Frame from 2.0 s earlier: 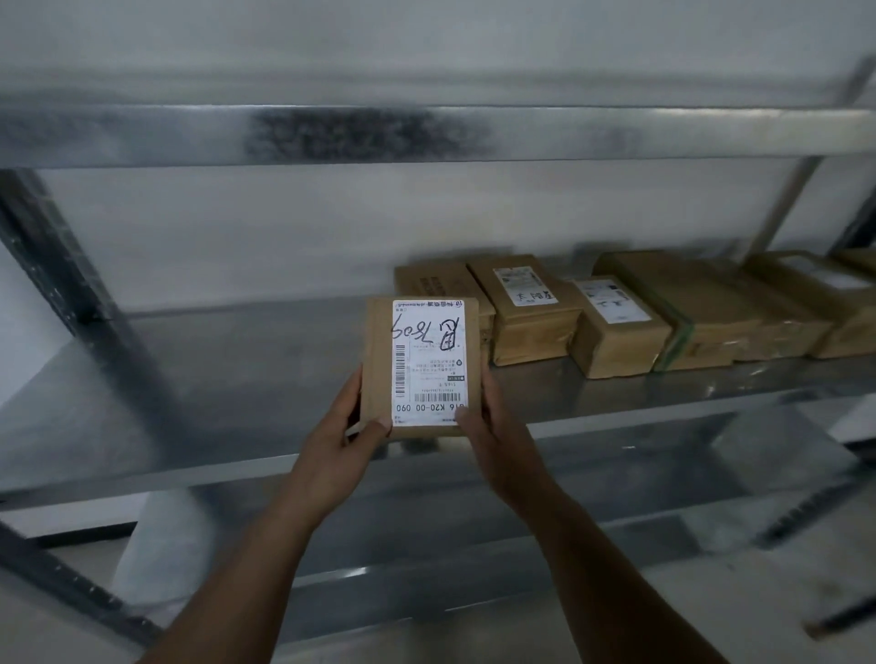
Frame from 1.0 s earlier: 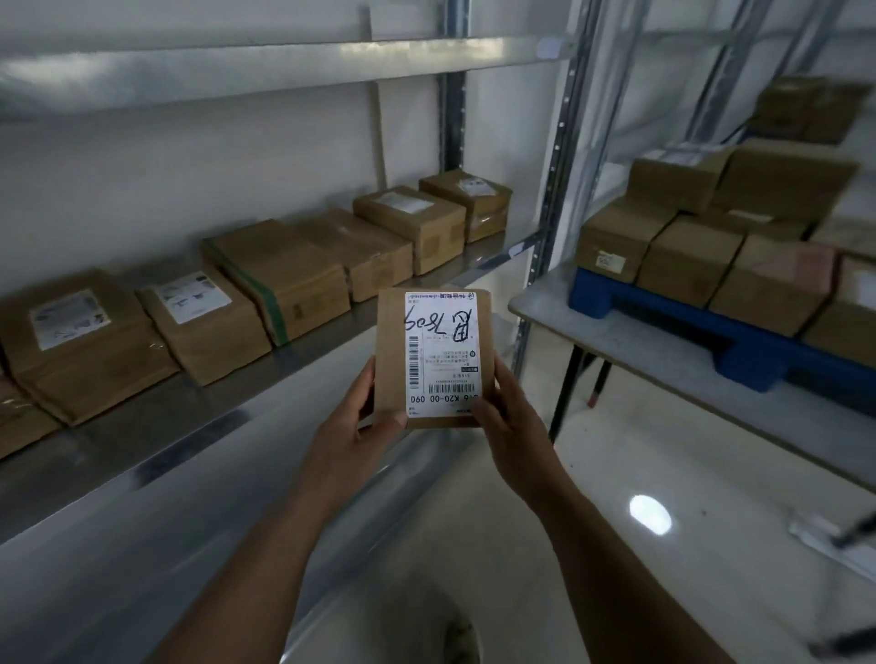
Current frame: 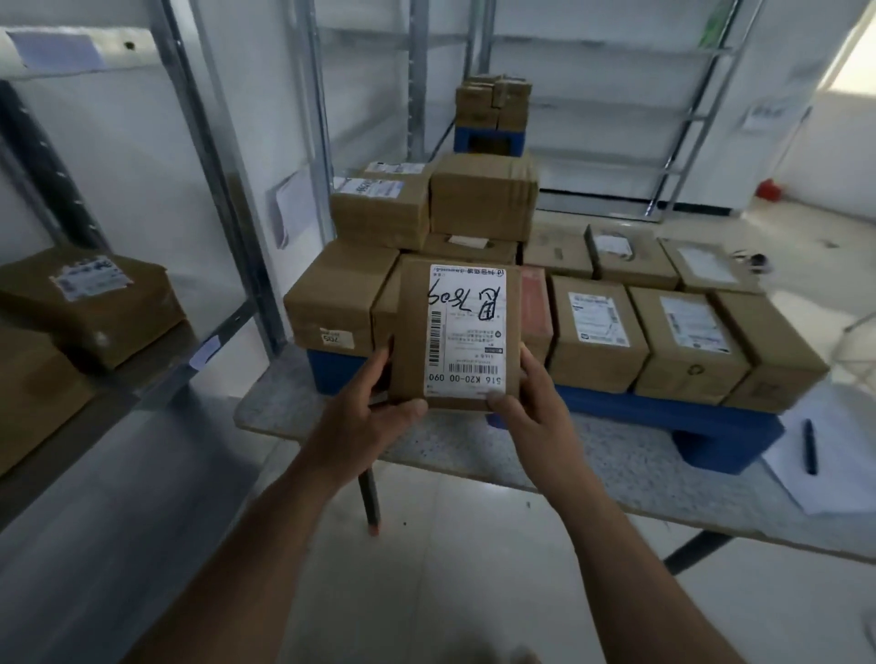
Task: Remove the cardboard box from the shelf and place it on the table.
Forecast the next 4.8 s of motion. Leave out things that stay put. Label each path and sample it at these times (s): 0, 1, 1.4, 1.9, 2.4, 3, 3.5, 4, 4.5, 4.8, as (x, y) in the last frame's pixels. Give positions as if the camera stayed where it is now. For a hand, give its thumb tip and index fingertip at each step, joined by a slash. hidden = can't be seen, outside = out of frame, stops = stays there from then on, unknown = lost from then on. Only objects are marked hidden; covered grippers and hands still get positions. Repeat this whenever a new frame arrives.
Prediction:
small cardboard box with white label marked 7809: (456, 333) (623, 226) (590, 187) (567, 206) (567, 209) (567, 209) (567, 209) hidden hidden hidden
left hand: (427, 396)/(408, 333) (620, 227)/(593, 208) (583, 178)/(560, 160) (557, 187)/(549, 168) (566, 209)/(552, 186) (515, 304)/(480, 294) (454, 376)/(415, 363) outside unknown
right hand: (484, 389)/(508, 337) (654, 231)/(654, 220) (617, 181)/(621, 178) (592, 189)/(594, 193) (590, 214)/(600, 194) (531, 306)/(519, 302) (477, 368)/(467, 353) outside/(326, 622) outside unknown

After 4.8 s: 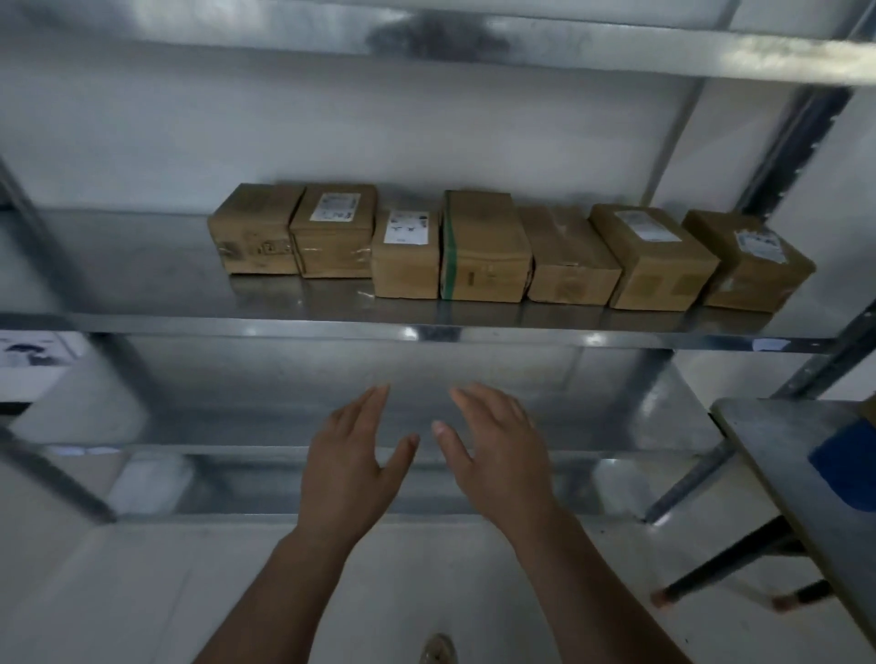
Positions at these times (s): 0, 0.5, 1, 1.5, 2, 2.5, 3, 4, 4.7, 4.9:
cardboard box with printed Chinese text: (257, 229) (257, 229) (257, 229) (261, 221) (233, 240) (230, 230) (210, 236) (499, 316) (808, 386) outside
left hand: (414, 435)/(385, 393) (351, 320)/(323, 296) (267, 276)/(250, 261) (214, 220)/(199, 199) (174, 219)/(170, 214) (165, 240)/(159, 218) (141, 273)/(134, 222) (418, 361)/(430, 289) (721, 397)/(740, 348) (806, 396)/(842, 349)
right hand: (442, 421)/(456, 403) (368, 304)/(379, 295) (289, 263)/(311, 255) (261, 222)/(274, 222) (230, 219)/(248, 220) (225, 243)/(222, 229) (219, 270)/(220, 226) (504, 395)/(509, 330) (816, 477)/(873, 431) outside

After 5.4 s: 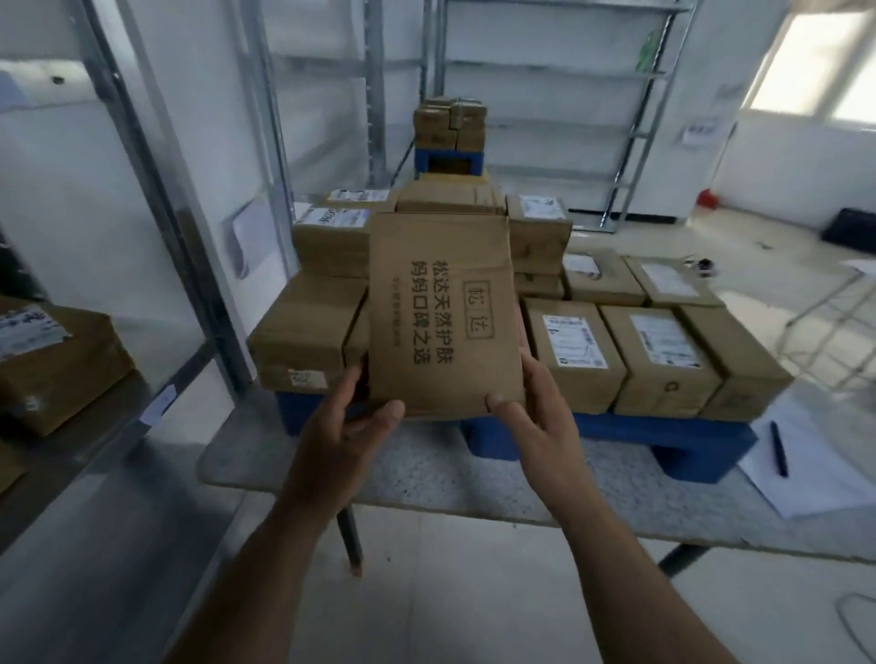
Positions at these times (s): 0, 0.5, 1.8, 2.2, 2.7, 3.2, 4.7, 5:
cardboard box with printed Chinese text: (445, 315) (638, 249) (603, 239) stops
left hand: (401, 403)/(377, 343) (643, 294)/(620, 256) (598, 231)/(575, 230) (594, 245)/(569, 231) (583, 329)/(553, 308) (470, 450)/(428, 430) unknown
right hand: (490, 392)/(505, 341) (690, 294)/(693, 266) (640, 232)/(636, 241) (655, 247)/(666, 239) (600, 333)/(598, 313) (515, 419)/(494, 415) unknown

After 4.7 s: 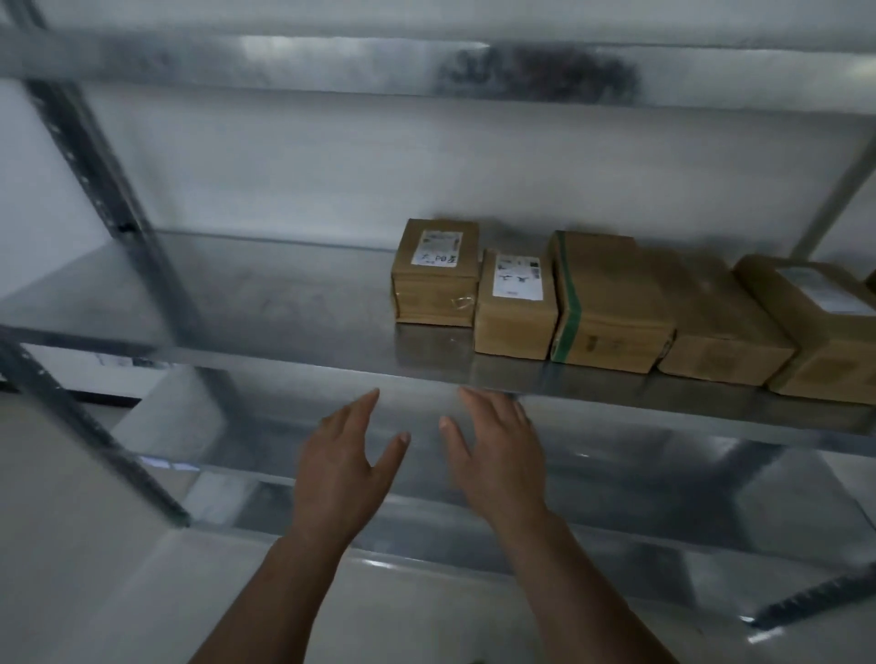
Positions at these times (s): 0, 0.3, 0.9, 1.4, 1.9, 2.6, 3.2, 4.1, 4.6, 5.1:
cardboard box with white label and three handwritten Chinese characters: (438, 271) (438, 271) (431, 255) (384, 271) (373, 261) (383, 275) (713, 475) hidden hidden hidden
left hand: (409, 434)/(375, 390) (425, 331)/(400, 308) (413, 274)/(405, 262) (348, 272)/(345, 269) (338, 302)/(339, 266) (339, 337)/(340, 280) (574, 512)/(590, 418) outside unknown
right hand: (447, 416)/(461, 394) (451, 329)/(466, 320) (457, 272)/(474, 270) (410, 280)/(427, 275) (398, 310)/(423, 282) (407, 348)/(459, 311) (724, 606)/(792, 538) unknown

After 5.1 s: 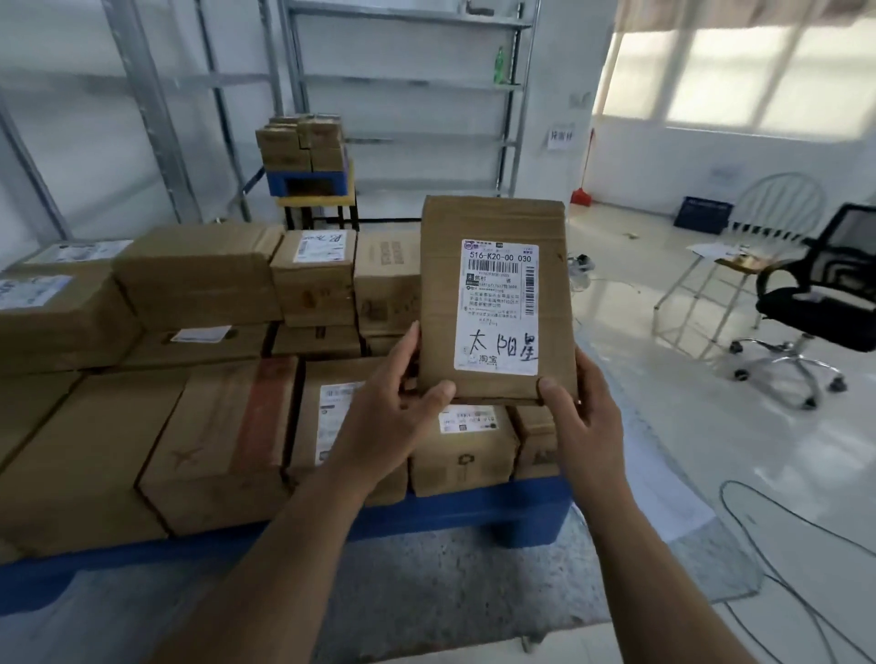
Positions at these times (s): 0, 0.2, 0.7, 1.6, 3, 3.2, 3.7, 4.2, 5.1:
cardboard box with white label and three handwritten Chinese characters: (495, 300) (549, 268) (552, 231) (529, 251) (507, 314) hidden hidden hidden hidden
left hand: (455, 380)/(418, 315) (506, 331)/(471, 283) (510, 263)/(476, 254) (479, 270)/(466, 263) outside/(78, 660) outside unknown
right hand: (547, 380)/(559, 340) (581, 329)/(591, 306) (559, 269)/(553, 267) (530, 268)/(533, 273) (181, 607)/(191, 572) outside unknown

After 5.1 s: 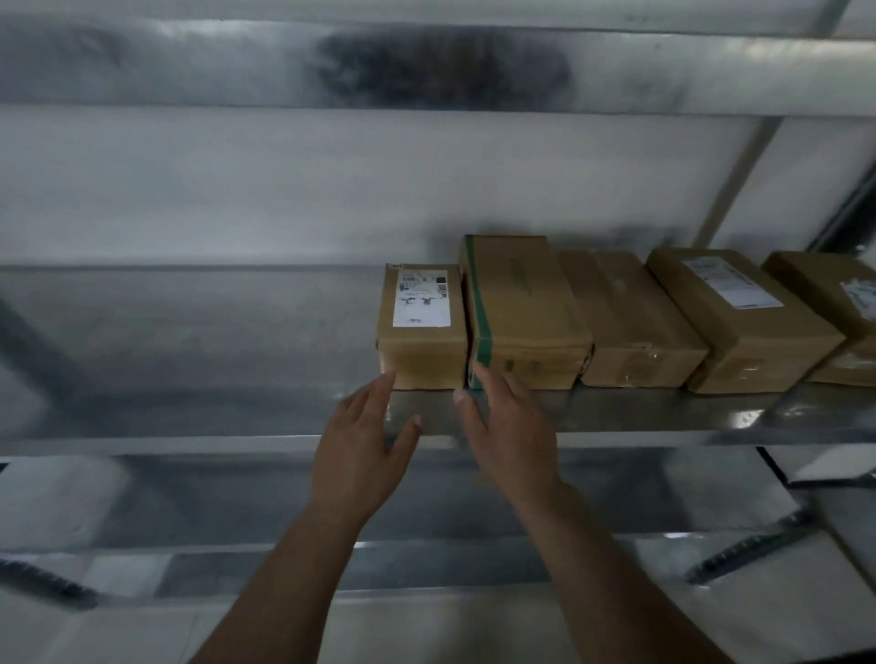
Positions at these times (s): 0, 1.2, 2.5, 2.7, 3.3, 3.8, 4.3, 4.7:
small cardboard box with white label and corner sticker: (422, 323) (394, 340) outside outside outside outside outside outside
left hand: (421, 414)/(393, 370) (343, 360)/(332, 327) outside outside outside outside outside outside
right hand: (458, 383)/(473, 355) (416, 366)/(425, 334) outside outside outside outside outside outside

